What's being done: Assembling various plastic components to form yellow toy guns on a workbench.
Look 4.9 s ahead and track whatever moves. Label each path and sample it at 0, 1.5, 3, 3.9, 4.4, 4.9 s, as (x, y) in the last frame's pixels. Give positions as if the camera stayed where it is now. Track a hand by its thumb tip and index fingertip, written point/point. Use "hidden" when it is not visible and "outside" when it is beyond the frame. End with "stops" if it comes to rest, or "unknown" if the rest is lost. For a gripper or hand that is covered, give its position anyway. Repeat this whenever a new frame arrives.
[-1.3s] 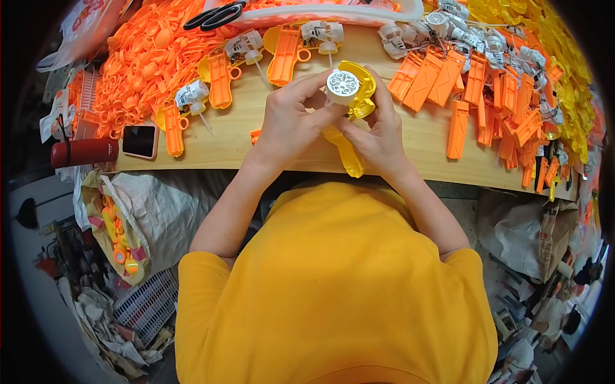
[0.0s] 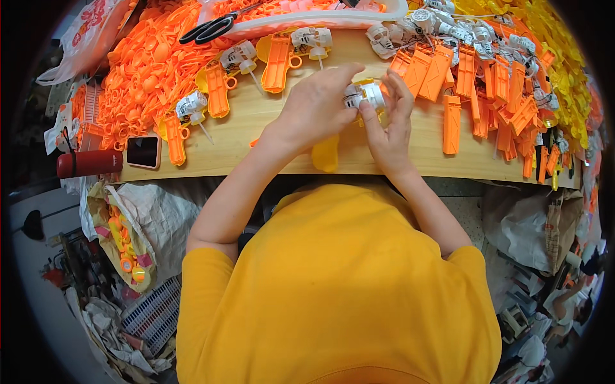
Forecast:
yellow toy gun shell half: (332, 139) (320, 93) (330, 89) (342, 90) (329, 99) (325, 105)
white motor mechanism with tube: (365, 95) (340, 99) (354, 96) stops
orange rectangular battery compartment: (255, 143) (255, 143) (255, 143) (255, 143) (255, 143) (320, 90)
left hand: (354, 104)/(359, 70) (320, 107)/(321, 99) (330, 103)/(330, 95) (336, 93)/(334, 92) (333, 95)/(324, 81) (327, 96)/(322, 76)
right hand: (365, 100)/(394, 76) (345, 111)/(353, 103) (357, 109)/(369, 100) stops

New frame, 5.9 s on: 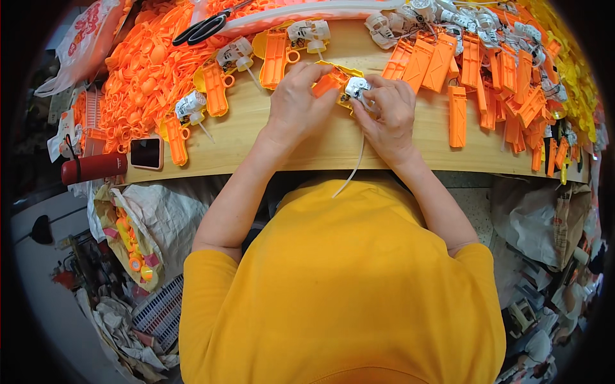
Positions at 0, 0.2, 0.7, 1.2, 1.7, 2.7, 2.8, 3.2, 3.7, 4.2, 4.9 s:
yellow toy gun shell half: (341, 88) (330, 84) (287, 91) stops
white motor mechanism with tube: (357, 88) (351, 85) (340, 83) stops
orange rectangular battery compartment: (327, 85) (321, 87) (302, 110) (302, 110) (302, 110) (302, 110) (302, 110) (306, 111) (312, 83) stops
orange ring trigger: hidden hidden hidden hidden (314, 11) (316, 82) (314, 79) (308, 84) (323, 106) stops
left hand: (334, 88)/(329, 70) (325, 94)/(321, 74) (298, 14)/(294, 9) outside (308, 8)/(308, 1) (315, 83)/(308, 75) (313, 83)/(306, 76) (309, 88)/(305, 83) (317, 111)/(319, 106) (321, 115)/(322, 111) (335, 111)/(330, 103)
right hand: (358, 101)/(370, 94) (353, 99)/(365, 89) (345, 99)/(356, 88) stops

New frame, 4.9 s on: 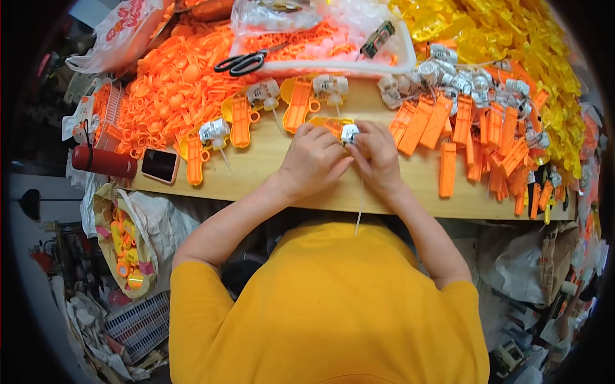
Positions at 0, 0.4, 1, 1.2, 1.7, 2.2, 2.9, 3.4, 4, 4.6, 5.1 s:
yellow toy gun shell half: (323, 125) (315, 134) (323, 145) (329, 147) (327, 151) (327, 151) (327, 151) (327, 146) (311, 130) (325, 133) (327, 140)
white motor mechanism with tube: (350, 133) (346, 133) (356, 123) (361, 122) (358, 123) (358, 123) (358, 123) (362, 122) (351, 133) (361, 130) (363, 120)
orange rectangular battery compartment: (332, 129) (317, 148) (337, 157) (344, 160) (341, 160) (341, 160) (341, 160) (342, 158) (312, 143) (327, 146) (340, 153)
orange ring trigger: (334, 156) (332, 156) (353, 153) (359, 153) hidden hidden (355, 157) (358, 151) (327, 152) (342, 153) (351, 153)
dark green battery tester: (377, 39) (377, 33) (381, 20) (347, 29) (313, 78) (311, 86) (359, 7) (376, 35) stops
black-handled scissors: (248, 62) (248, 62) (248, 62) (248, 62) (248, 62) (248, 62) (248, 62) (248, 62) (245, 64) (256, 161) (281, 198)
left hand: (344, 157)/(341, 150) (377, 43)/(362, 33) (377, 35)/(360, 29) (350, 19)/(340, 18) (346, 85)/(318, 82) (344, 91)/(314, 88) (383, 11)/outside (328, 19)/(322, 10) (253, 66)/(243, 46) (264, 171)/(258, 146) (287, 218)/(291, 181)
right hand: (353, 147)/(361, 138) (354, 146)/(359, 136) (368, 138)/(360, 123) (368, 140)/(366, 129) (357, 164)/(364, 157) (356, 164)/(362, 160) (355, 163)/(362, 159) (352, 163)/(362, 159) (335, 166)/(350, 156) (374, 154)/(369, 147) (369, 177)/(378, 173)

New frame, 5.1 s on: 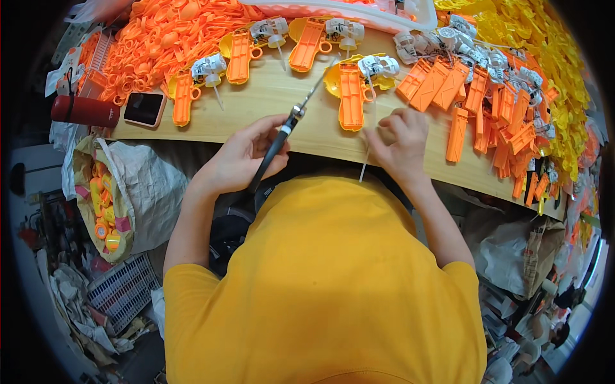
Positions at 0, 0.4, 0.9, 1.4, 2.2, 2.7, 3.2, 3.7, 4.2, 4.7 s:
yellow toy gun shell half: (338, 83) (338, 83) (338, 83) (338, 83) (338, 83) (336, 78) (327, 75) (332, 58) stops
orange rectangular battery compartment: (351, 96) (351, 96) (351, 96) (351, 96) (351, 96) (349, 75) (339, 77) (332, 119) stops
black-handled scissors: (283, 137) (298, 174) (319, 179) (298, 144) outside outside stops
small translucent white cap: hidden hidden hidden hidden hidden hidden hidden (388, 61) (385, 79) (384, 81)
left hand: (286, 163)/(293, 122) (296, 190)/(300, 169) (316, 191)/(318, 175) (296, 170)/(304, 143) outside (365, 133)/(375, 123) (349, 132)/(348, 126) (370, 68)/(371, 63) (371, 74)/(369, 75) (378, 79)/(372, 77)
right hand: (377, 129)/(387, 126) (368, 153)/(376, 156) (369, 154)/(375, 157) (416, 203)/(419, 194) (403, 22)/(406, 20) (399, 20)/(409, 17) (406, 14)/(415, 15) (403, 61)/(397, 59) (400, 83)/(394, 81) (394, 87)/(391, 82)

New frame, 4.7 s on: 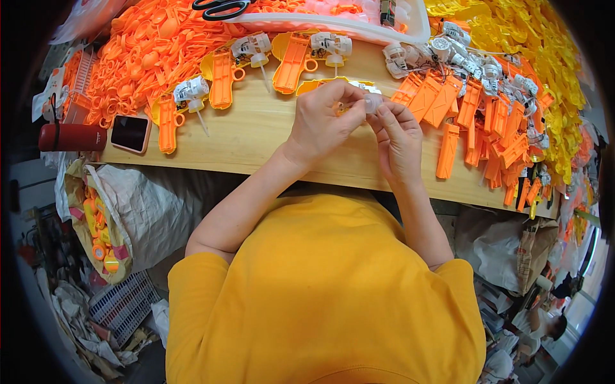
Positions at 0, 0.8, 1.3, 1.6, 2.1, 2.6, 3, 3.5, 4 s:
yellow toy gun shell half: (312, 89) (312, 89) (312, 89) (312, 89) (312, 89) (312, 89) (327, 86) (335, 85) (309, 89)
orange rectangular battery compartment: (319, 146) (319, 146) (319, 146) (319, 146) (319, 146) (319, 146) (313, 134) (314, 142) (314, 142)
small translucent white cap: (373, 103) (376, 106) (354, 116) (353, 127) (354, 118) (346, 107) (345, 112) (365, 109) (364, 108)
left hand: (366, 102)/(360, 99) (365, 112)/(366, 98) (358, 129)/(363, 102) (353, 134)/(364, 115) (355, 128)/(366, 106) (348, 121)/(354, 93) (341, 118)/(350, 99) (359, 109)/(365, 98) (354, 112)/(363, 106)
right hand: (384, 108)/(380, 103) (384, 114)/(382, 111) (362, 124)/(366, 118) (359, 130)/(359, 129) (385, 134)/(389, 135) (388, 110)/(380, 76) (374, 112)/(356, 82) stops

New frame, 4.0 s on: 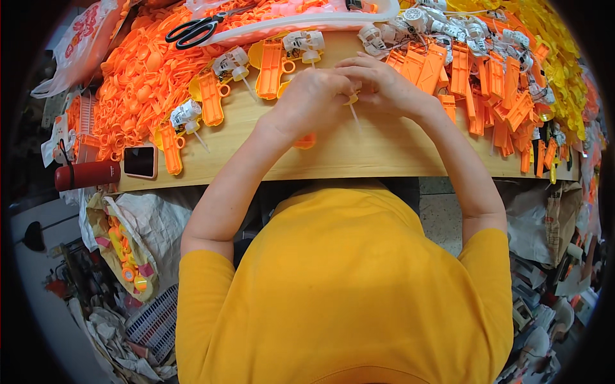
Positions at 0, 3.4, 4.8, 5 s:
orange rectangular battery compartment: (305, 140) (305, 114) stops
left hand: (340, 103)/(348, 95) outside (309, 157)/(304, 138) (307, 155)/(304, 137)
right hand: (358, 97)/(336, 74) (357, 102)/(336, 78) outside outside

